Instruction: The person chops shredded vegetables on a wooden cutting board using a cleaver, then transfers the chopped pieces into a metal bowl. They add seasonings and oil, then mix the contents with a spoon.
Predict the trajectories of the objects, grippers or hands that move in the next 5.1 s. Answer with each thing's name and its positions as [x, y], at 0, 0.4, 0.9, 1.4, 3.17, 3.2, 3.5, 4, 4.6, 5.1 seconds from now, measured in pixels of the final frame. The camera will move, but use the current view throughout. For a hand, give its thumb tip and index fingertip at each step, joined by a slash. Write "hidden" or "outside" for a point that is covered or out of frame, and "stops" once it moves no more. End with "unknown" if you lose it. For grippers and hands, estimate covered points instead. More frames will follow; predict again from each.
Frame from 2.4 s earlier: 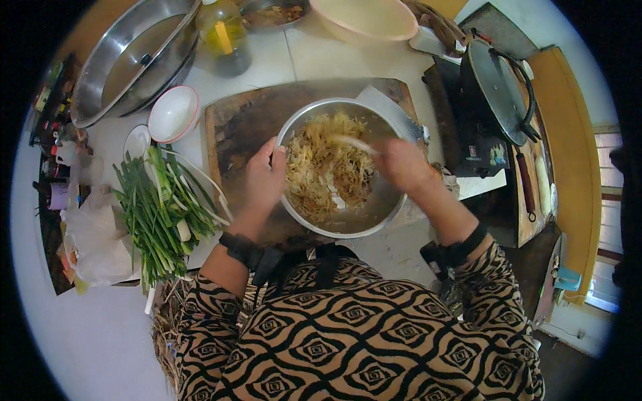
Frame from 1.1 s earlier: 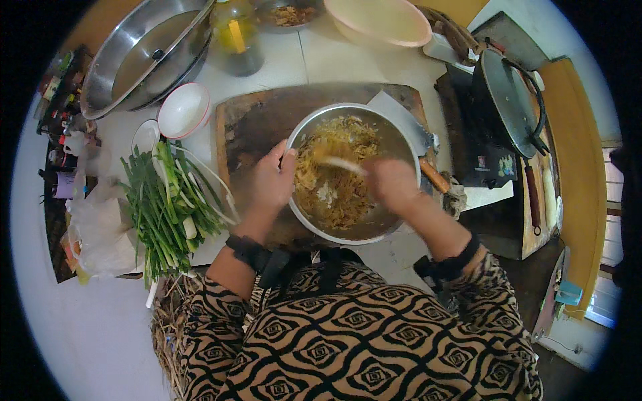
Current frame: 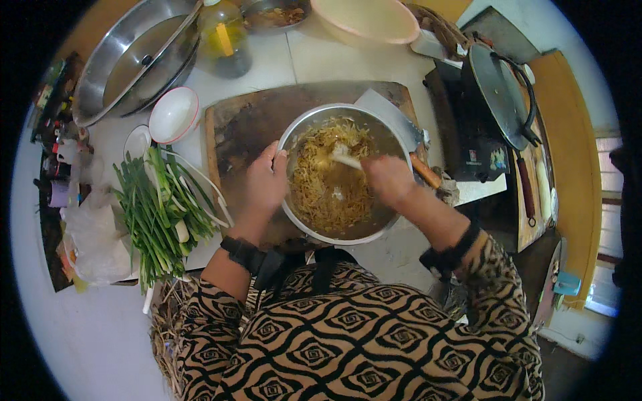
white plastic spoon: [346, 159] [375, 195] [348, 208] [334, 172] [371, 144] [370, 148] [384, 142] [330, 187] [336, 158] [360, 137]
right hand: [374, 170]/[372, 167] [387, 198]/[390, 198] [366, 210]/[368, 209] [368, 193]/[364, 184] [388, 176]/[388, 175] [388, 175]/[389, 174] [392, 169]/[394, 166] [372, 204]/[360, 195] [367, 181]/[365, 174] [387, 157]/[386, 152]

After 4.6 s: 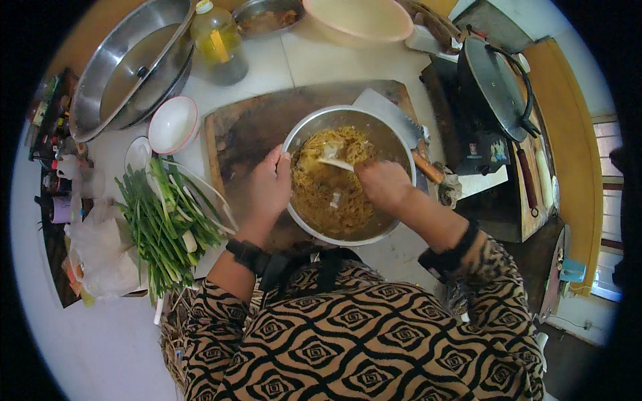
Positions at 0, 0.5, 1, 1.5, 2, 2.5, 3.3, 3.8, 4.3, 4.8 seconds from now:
steel mixing bowl of shredded vegetables: [348, 175] [349, 173] [351, 171] [327, 186] [315, 175] [335, 165] [330, 174] [328, 172] [300, 115] [275, 66]
white plastic spoon: [337, 163] [360, 141] [384, 157] [343, 156] [308, 213] [316, 167] [353, 201] [291, 75] stops
left hand: [285, 155]/[285, 147] [285, 154]/[287, 146] [288, 151]/[288, 143] [272, 166]/[272, 153] [261, 163]/[259, 152] [273, 152]/[271, 140] [268, 160]/[267, 148] [239, 157]/[235, 149] [224, 160]/[224, 148] [213, 176]/[217, 167]
right hand: [369, 185]/[367, 179] [389, 160]/[387, 155] [398, 175]/[401, 172] [358, 180]/[360, 178] [336, 209]/[340, 207] [343, 190]/[345, 186] [372, 214]/[381, 205] [383, 175]/[381, 174] [350, 128]/[348, 130] [306, 81]/[304, 83]

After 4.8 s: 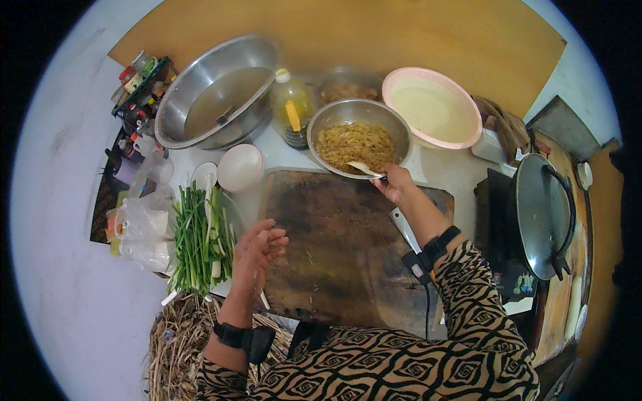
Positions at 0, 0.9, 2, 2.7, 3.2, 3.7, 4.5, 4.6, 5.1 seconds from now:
steel mixing bowl of shredded vegetables: [359, 138] [358, 142] [328, 151] stops
clear plastic bag with tofu block: [154, 216] [154, 216] [154, 216] [153, 231] [161, 217] [190, 224] [264, 252] [260, 254] [249, 257]
left hand: [262, 231]/[270, 222] [285, 191]/[317, 188] [122, 255]/[122, 252] [151, 283]/[148, 273] [134, 270]/[131, 264] [138, 246]/[129, 223] [224, 247]/[228, 236] [223, 251]/[227, 240] [204, 255]/[209, 243]
right hand: [380, 167]/[378, 167] [392, 162]/[383, 169] [213, 259]/[204, 246] [157, 240]/[153, 232] [135, 199]/[135, 198] [153, 206]/[159, 205] [301, 262]/[313, 238] [301, 258]/[309, 233] [258, 273]/[254, 243]

